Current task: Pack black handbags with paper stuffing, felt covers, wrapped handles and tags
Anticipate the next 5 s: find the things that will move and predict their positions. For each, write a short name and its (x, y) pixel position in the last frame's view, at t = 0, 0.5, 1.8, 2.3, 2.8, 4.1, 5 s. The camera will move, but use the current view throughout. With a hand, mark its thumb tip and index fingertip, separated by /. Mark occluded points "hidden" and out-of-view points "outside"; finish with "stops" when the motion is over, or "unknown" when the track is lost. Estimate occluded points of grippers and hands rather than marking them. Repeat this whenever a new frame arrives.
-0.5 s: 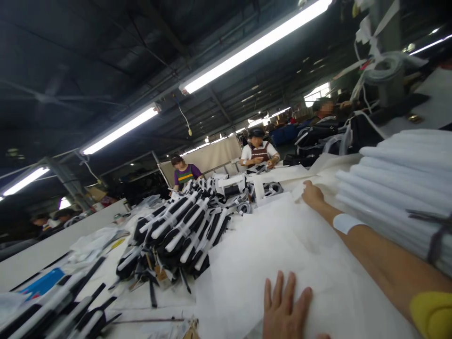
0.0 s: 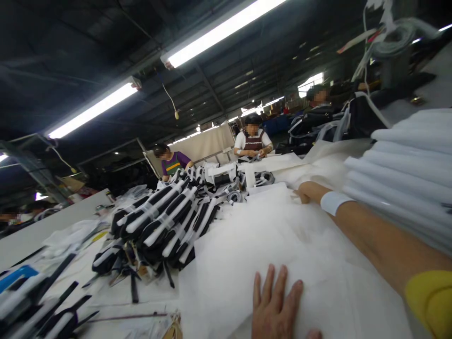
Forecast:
bunch of white foam sheets: (272, 250) (277, 242) (278, 259) stops

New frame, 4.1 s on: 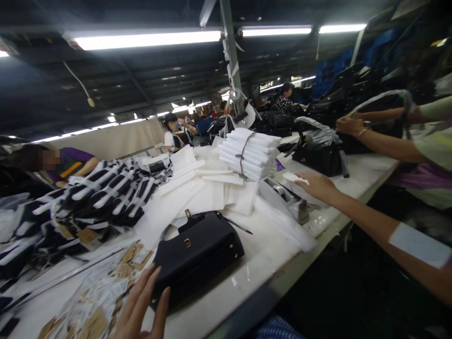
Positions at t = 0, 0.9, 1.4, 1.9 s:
short white foam strip: (295, 178) (304, 181) stops
right hand: (294, 180)/(294, 178) (214, 260)/(203, 251) (213, 275)/(200, 248) (224, 269)/(205, 258)

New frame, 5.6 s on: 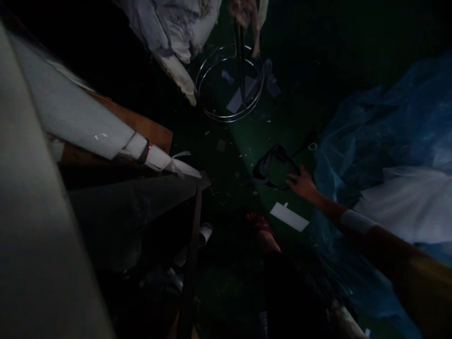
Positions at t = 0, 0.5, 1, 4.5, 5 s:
black bag strap: (272, 167) (318, 206) hidden hidden hidden

